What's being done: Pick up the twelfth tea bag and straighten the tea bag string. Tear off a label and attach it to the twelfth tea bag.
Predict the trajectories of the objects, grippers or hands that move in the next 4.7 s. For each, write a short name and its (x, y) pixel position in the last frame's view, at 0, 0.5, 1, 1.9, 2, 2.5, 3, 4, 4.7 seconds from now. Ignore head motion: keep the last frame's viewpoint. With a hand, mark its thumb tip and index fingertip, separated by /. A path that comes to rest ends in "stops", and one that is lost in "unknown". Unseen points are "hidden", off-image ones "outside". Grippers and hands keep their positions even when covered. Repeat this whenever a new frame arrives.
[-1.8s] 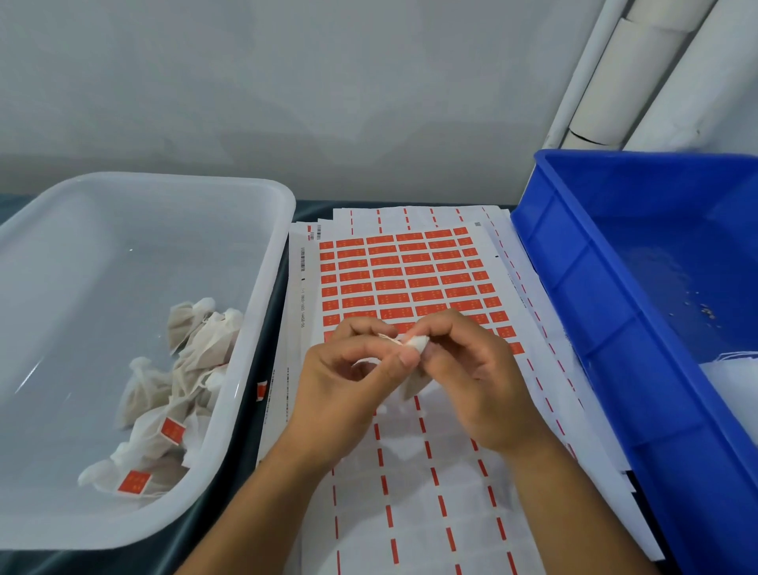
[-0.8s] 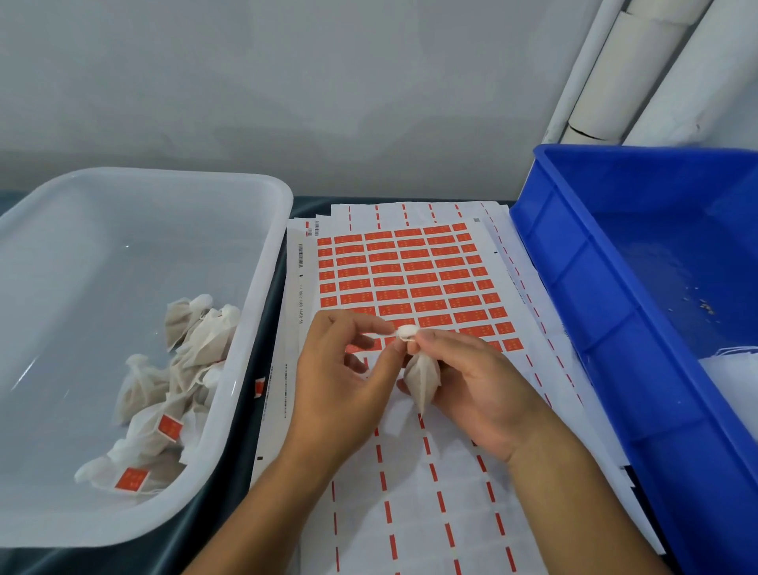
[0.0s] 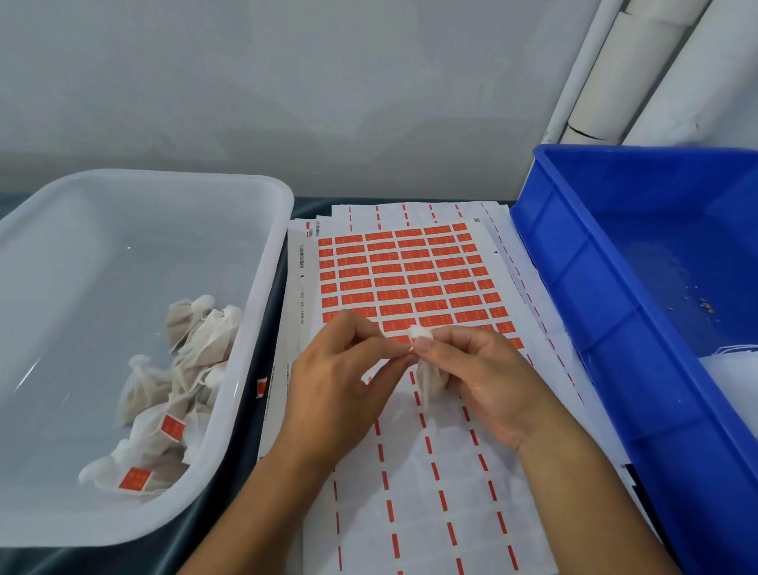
white drawstring tea bag: (429, 368) (405, 362) (408, 362) (481, 317) (482, 316) (481, 319) stops
small red label: hidden hidden hidden hidden hidden hidden (362, 324) (388, 308) (539, 261)
sheet of red labels: (422, 400) (422, 400) (422, 400) (422, 400) (427, 391) (421, 371) (424, 360) (429, 364) (436, 380)
left hand: (409, 365)/(397, 342) (380, 333)/(396, 348) (338, 315)/(353, 320) (349, 337)/(316, 301) (352, 328)/(314, 291) (340, 317)/(338, 309) (342, 320)/(349, 313) (334, 324)/(312, 294) (476, 301)/(467, 272)
right hand: (419, 338)/(403, 338) (392, 361)/(403, 350) (387, 369)/(414, 351) (482, 296)/(496, 297) (483, 297)/(498, 296) (405, 322)/(422, 294) (347, 335)/(358, 317) (395, 305)/(394, 310) (551, 273)/(539, 274)

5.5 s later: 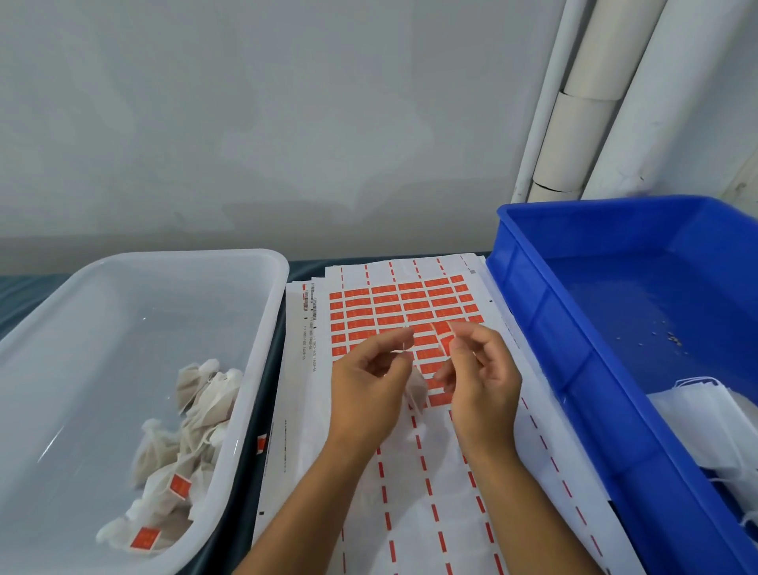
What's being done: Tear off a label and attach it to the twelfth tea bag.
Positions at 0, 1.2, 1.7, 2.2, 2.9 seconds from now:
white drawstring tea bag: (415, 388) (387, 426) (389, 426) (366, 409) (355, 405)
small red label: (447, 340) (363, 386) (367, 385) (376, 370) (378, 369)
left hand: (407, 351)/(409, 333) (372, 384)/(372, 351) (378, 386)/(365, 349) (388, 394)/(378, 359) (381, 388)/(371, 366)
right hand: (457, 340)/(450, 328) (375, 383)/(379, 354) (379, 377)/(376, 373) (390, 362)/(400, 345) (385, 364)/(397, 350)

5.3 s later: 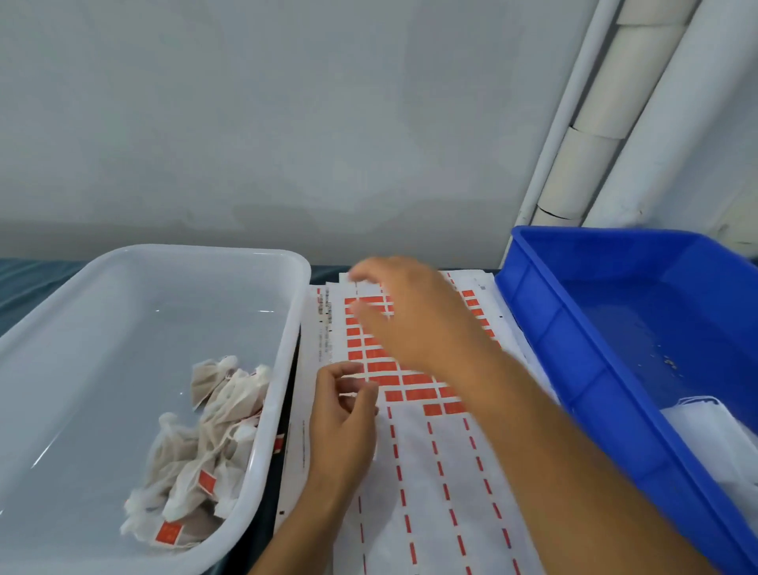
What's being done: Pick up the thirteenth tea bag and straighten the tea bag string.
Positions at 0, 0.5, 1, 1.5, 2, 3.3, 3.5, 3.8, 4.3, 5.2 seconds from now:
white drawstring tea bag: hidden (700, 429) (716, 447) (707, 434) (568, 297) (410, 408) (415, 412) (410, 411) (393, 403) (390, 386)
left hand: (374, 377)/(362, 367) (380, 382)/(365, 371) (380, 384)/(366, 373) (383, 384)/(368, 372) (444, 414)/(405, 359) (426, 424)/(417, 399) (430, 426)/(416, 416) (431, 413)/(419, 411) (406, 403)/(409, 391) (404, 386)/(434, 434)
right hand: (349, 301)/(344, 276) (618, 322)/(626, 331) (714, 438)/(720, 426) (707, 383)/(713, 391) (572, 243)/(567, 255) (466, 341)/(450, 338) (475, 340)/(457, 337) (449, 349)/(428, 341) (445, 351)/(422, 356) (450, 353)/(424, 360)

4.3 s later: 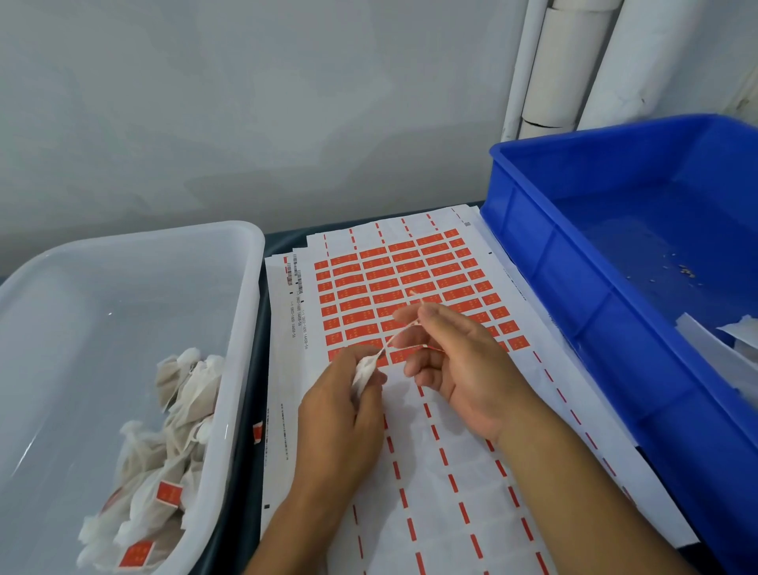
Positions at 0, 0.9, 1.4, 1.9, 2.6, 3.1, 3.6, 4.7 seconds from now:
white drawstring tea bag: (364, 376) (358, 357) (355, 347) (362, 350) (377, 375) (388, 394) (383, 401) (391, 369)
left hand: (382, 371)/(386, 357) (376, 353)/(419, 400) (340, 345)/(381, 344) (368, 352)/(389, 347) (403, 383)/(424, 375) (370, 361)/(405, 393) (345, 355)/(371, 357) (379, 358)/(383, 346)
right hand: (419, 305)/(392, 315) (417, 308)/(388, 322) (360, 369)/(346, 390) (395, 331)/(377, 355) (369, 368)/(350, 375) (373, 366)/(377, 359) (365, 379)/(353, 364) (383, 340)/(373, 338)

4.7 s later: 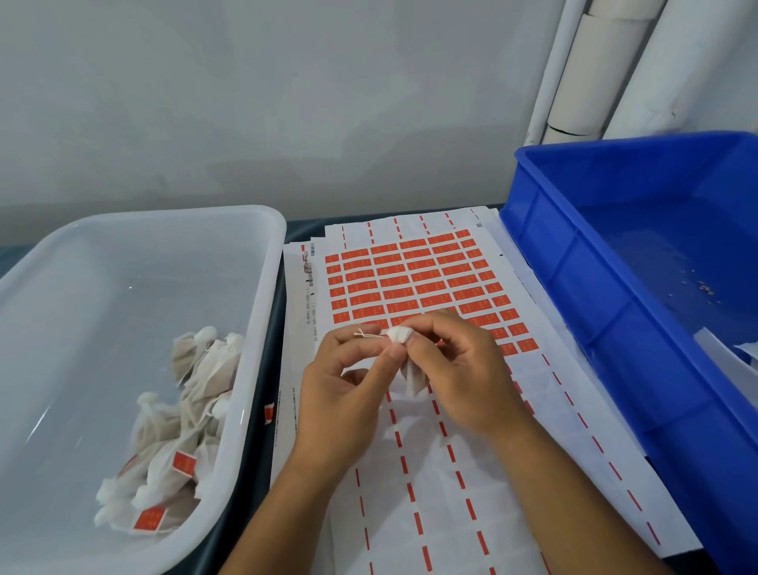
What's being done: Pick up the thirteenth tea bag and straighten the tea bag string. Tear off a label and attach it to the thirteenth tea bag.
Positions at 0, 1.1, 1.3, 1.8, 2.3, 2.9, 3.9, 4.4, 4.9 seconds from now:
white drawstring tea bag: (409, 359) (419, 369) (420, 368) (408, 364) (396, 365) (439, 331) (438, 324) stops
left hand: (397, 347)/(401, 336) (396, 349)/(385, 348) (395, 352)/(393, 350) (382, 339)/(383, 344) (340, 327)/(348, 328) (365, 347)/(333, 319) (367, 359)/(365, 343) (383, 354)/(364, 331) (381, 353)/(356, 327)
right hand: (402, 331)/(393, 327) (402, 332)/(386, 329) (401, 329)/(389, 326) (395, 329)/(384, 335) (366, 367)/(386, 351) (451, 305)/(460, 308) (388, 355)/(392, 337) (384, 357)/(388, 345) (393, 348)/(398, 350)

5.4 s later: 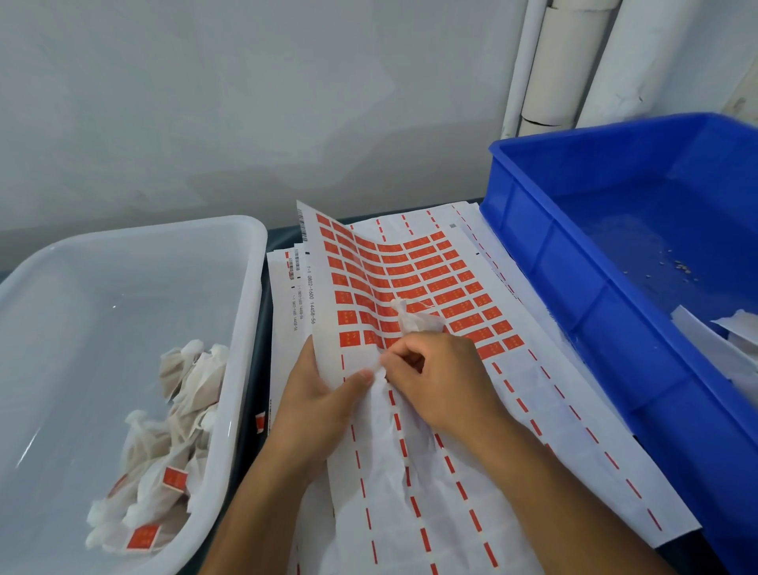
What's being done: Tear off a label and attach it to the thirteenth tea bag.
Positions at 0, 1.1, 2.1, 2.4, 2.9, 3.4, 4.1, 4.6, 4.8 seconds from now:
white drawstring tea bag: (419, 320) (419, 320) (419, 320) (419, 320) (419, 320) (419, 320) (428, 335) (407, 348) (407, 348)
small red label: hidden (389, 357) (390, 363) (390, 361) (407, 341) (448, 279) (465, 268) (446, 273) (441, 276)
left hand: (375, 363)/(347, 332) (376, 365)/(348, 332) (385, 369)/(368, 337) (380, 367)/(365, 338) (384, 368)/(317, 309) (399, 344)/(373, 295) (417, 298)/(402, 287) (341, 326)/(328, 302) (381, 341)/(365, 313)
right hand: (379, 352)/(382, 355) (384, 352)/(388, 359) (383, 359)/(387, 365) (387, 350)/(392, 358) (412, 321)/(410, 339) (464, 283)/(458, 289) (469, 279)/(481, 271) (456, 285)/(467, 275) (451, 288)/(463, 277)

